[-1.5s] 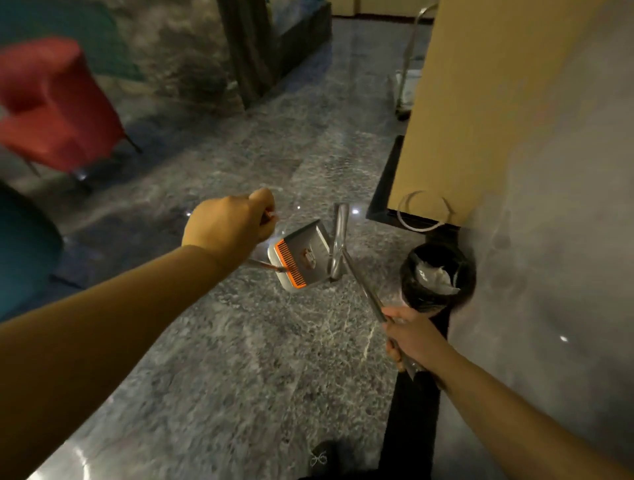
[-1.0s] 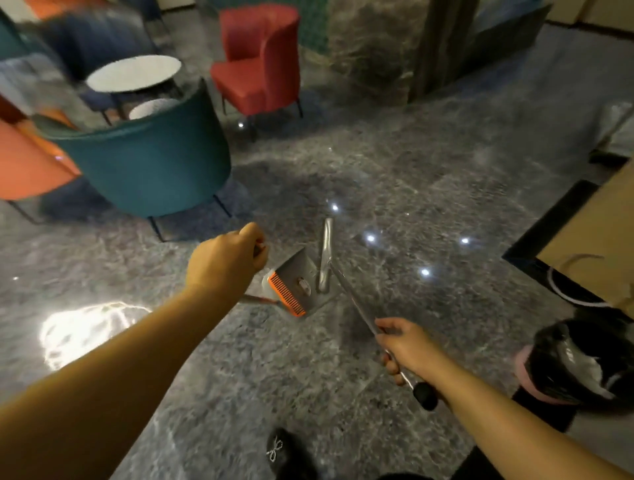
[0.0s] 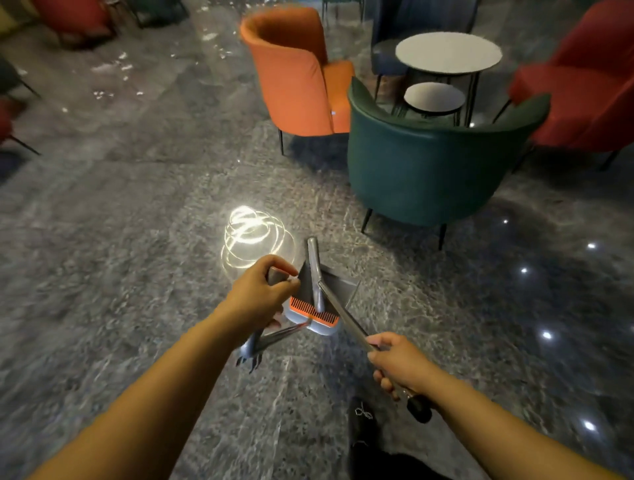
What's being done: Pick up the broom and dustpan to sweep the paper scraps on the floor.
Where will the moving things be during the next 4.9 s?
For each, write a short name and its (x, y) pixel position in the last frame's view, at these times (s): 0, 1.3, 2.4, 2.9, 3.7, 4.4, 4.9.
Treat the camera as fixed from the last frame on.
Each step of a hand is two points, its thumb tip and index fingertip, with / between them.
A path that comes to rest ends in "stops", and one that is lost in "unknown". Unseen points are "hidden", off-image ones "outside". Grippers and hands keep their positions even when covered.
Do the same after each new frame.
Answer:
grey broom with metal handle: (333, 301) (214, 116) (167, 49) (169, 25) (161, 7) outside outside
grey long-handled dustpan with orange comb: (317, 302) (191, 85) (150, 12) outside outside outside outside
left hand: (296, 281)/(294, 278) (172, 84)/(170, 78) (136, 14)/(134, 9) outside outside outside outside
right hand: (370, 353)/(364, 340) (229, 138)/(228, 137) (181, 61)/(179, 61) (181, 33)/(180, 36) (169, 14)/(168, 12) outside outside

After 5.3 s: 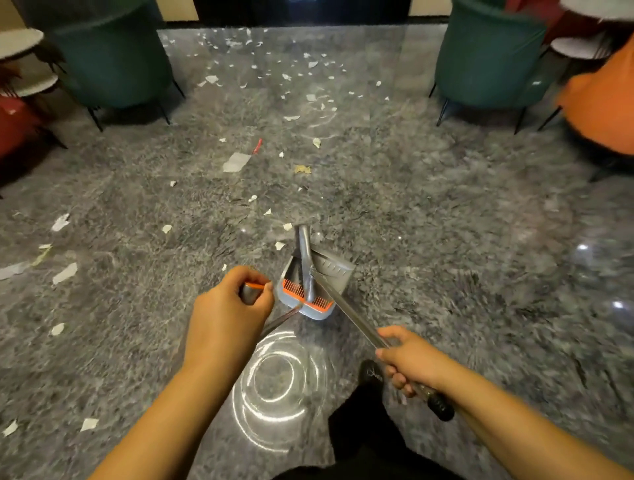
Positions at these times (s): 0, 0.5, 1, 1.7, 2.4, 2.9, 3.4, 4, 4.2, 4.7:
grey broom with metal handle: (335, 298) (339, 175) (321, 109) (361, 35) (383, 7) outside outside (391, 6) (383, 5) (362, 8)
grey long-handled dustpan with orange comb: (313, 286) (324, 143) (304, 70) (347, 10) outside outside outside outside outside outside
left hand: (269, 286)/(266, 279) (292, 146)/(290, 136) (283, 69)/(282, 59) (327, 10)/(328, 3) outside outside outside outside outside outside
right hand: (377, 351)/(373, 336) (372, 205)/(368, 196) (340, 128)/(340, 124) (375, 49)/(375, 47) (391, 15)/(393, 19) (410, 2)/(410, 5) (407, 2)/outside (399, 11)/(398, 7) (392, 8)/(391, 7) (374, 9)/(372, 8)

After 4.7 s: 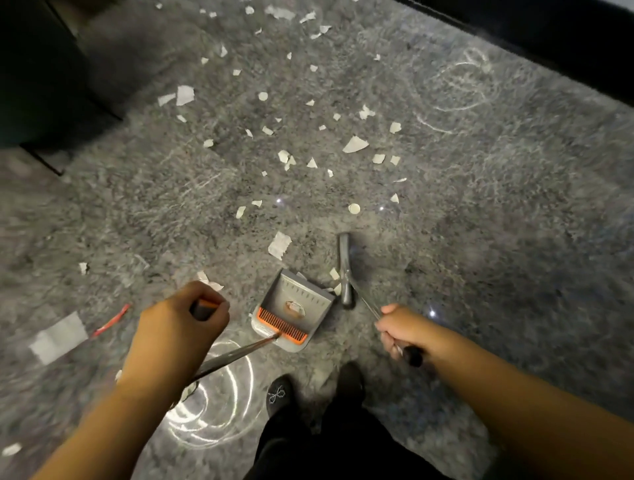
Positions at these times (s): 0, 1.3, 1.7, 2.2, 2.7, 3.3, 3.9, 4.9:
grey broom with metal handle: (357, 291) (247, 317) (207, 334) (202, 288) (164, 274) (145, 306) (136, 343) (145, 372)
grey long-handled dustpan with orange comb: (290, 312) (163, 358) (129, 381) (68, 393) (45, 361) (39, 358) (32, 409) (47, 418)
square white paper scrap: (279, 244) (169, 290) (103, 331) (82, 333) (58, 305) (48, 331) hidden hidden
left hand: (225, 308)/(224, 311) (111, 324)/(102, 326) (91, 359)/(84, 361) outside outside outside outside outside
right hand: (383, 327)/(378, 323) (285, 340)/(288, 327) (256, 359)/(258, 342) (235, 311)/(241, 294) (194, 277)/(194, 267) (189, 307)/(187, 298) (188, 362)/(189, 342) (195, 398)/(195, 374)

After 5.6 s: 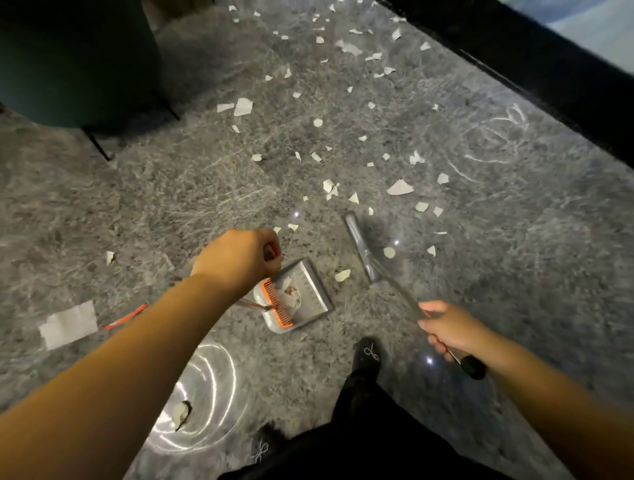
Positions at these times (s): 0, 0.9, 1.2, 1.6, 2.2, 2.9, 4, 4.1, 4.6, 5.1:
grey broom with metal handle: (384, 274) (375, 266) (347, 285) (402, 256) (535, 198) (501, 174) (499, 197) (496, 204) (449, 216) (435, 190)
grey long-handled dustpan with orange comb: (290, 297) (324, 253) (310, 265) (356, 232) (464, 178) (481, 155) (453, 166) (447, 169) (423, 182) (404, 171)
left hand: (278, 257)/(275, 255) (301, 209)/(300, 208) (284, 224)/(282, 223) (330, 203)/(328, 198) (457, 143)/(453, 142) (465, 122)/(464, 121) (436, 129)/(438, 124) (434, 140)/(438, 132) (420, 152)/(422, 146) (371, 135)/(370, 131)
right hand: (421, 324)/(418, 305) (407, 300)/(398, 290) (389, 311)/(375, 300) (442, 293)/(430, 283) (565, 227)/(556, 231) (540, 208)/(530, 206) (539, 236)/(525, 238) (534, 241)/(521, 244) (479, 249)/(469, 246) (473, 225)/(463, 219)

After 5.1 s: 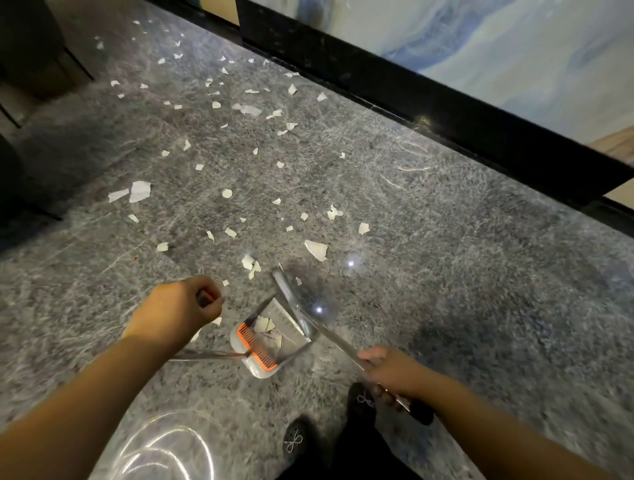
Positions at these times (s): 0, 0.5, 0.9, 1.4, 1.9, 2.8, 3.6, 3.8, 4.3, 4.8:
grey broom with metal handle: (321, 329) (346, 237) (337, 203) (301, 237) (284, 251) (225, 210) (203, 242) (186, 247) (187, 269) (178, 328)
grey long-handled dustpan with orange comb: (268, 339) (249, 276) (252, 233) (248, 229) (227, 251) (175, 247) (164, 268) (154, 286) (138, 374) (128, 399)
large triangular white paper scrap: (317, 249) (317, 249) (317, 249) (275, 284) (237, 303) hidden hidden hidden hidden hidden
left hand: (221, 302)/(215, 304) (208, 241)/(202, 240) (218, 211)/(215, 210) (219, 207)/(216, 206) (189, 236)/(187, 235) (119, 234)/(116, 234) (101, 287)/(96, 282) (78, 316)/(69, 310) (41, 404)/(39, 406) (37, 426)/(37, 429)
right hand: (365, 376)/(357, 357) (376, 262)/(374, 252) (365, 216)/(359, 215) (335, 250)/(323, 249) (320, 256)/(312, 252) (256, 201)/(248, 204) (242, 225)/(233, 229) (228, 231)/(218, 234) (218, 258)/(211, 254) (214, 309)/(213, 309)

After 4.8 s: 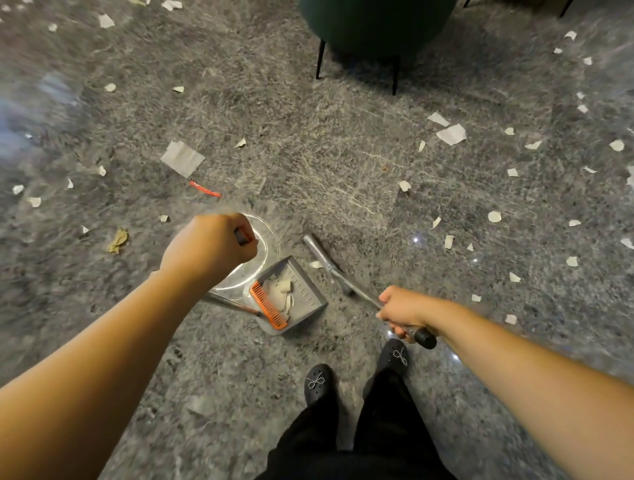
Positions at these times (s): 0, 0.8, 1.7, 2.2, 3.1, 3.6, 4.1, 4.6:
grey broom with metal handle: (350, 284) (406, 309) outside outside outside outside (604, 333) (586, 319)
grey long-handled dustpan with orange comb: (283, 296) (355, 302) (621, 361) outside outside (621, 332) (587, 292) (571, 286)
left hand: (250, 241)/(247, 243) (319, 253)/(323, 256) outside outside outside outside (616, 232)/(622, 232) (584, 229)/(586, 226)
right hand: (381, 316)/(379, 309) (438, 372)/(438, 351) outside outside outside outside outside/(625, 380) outside/(623, 369)

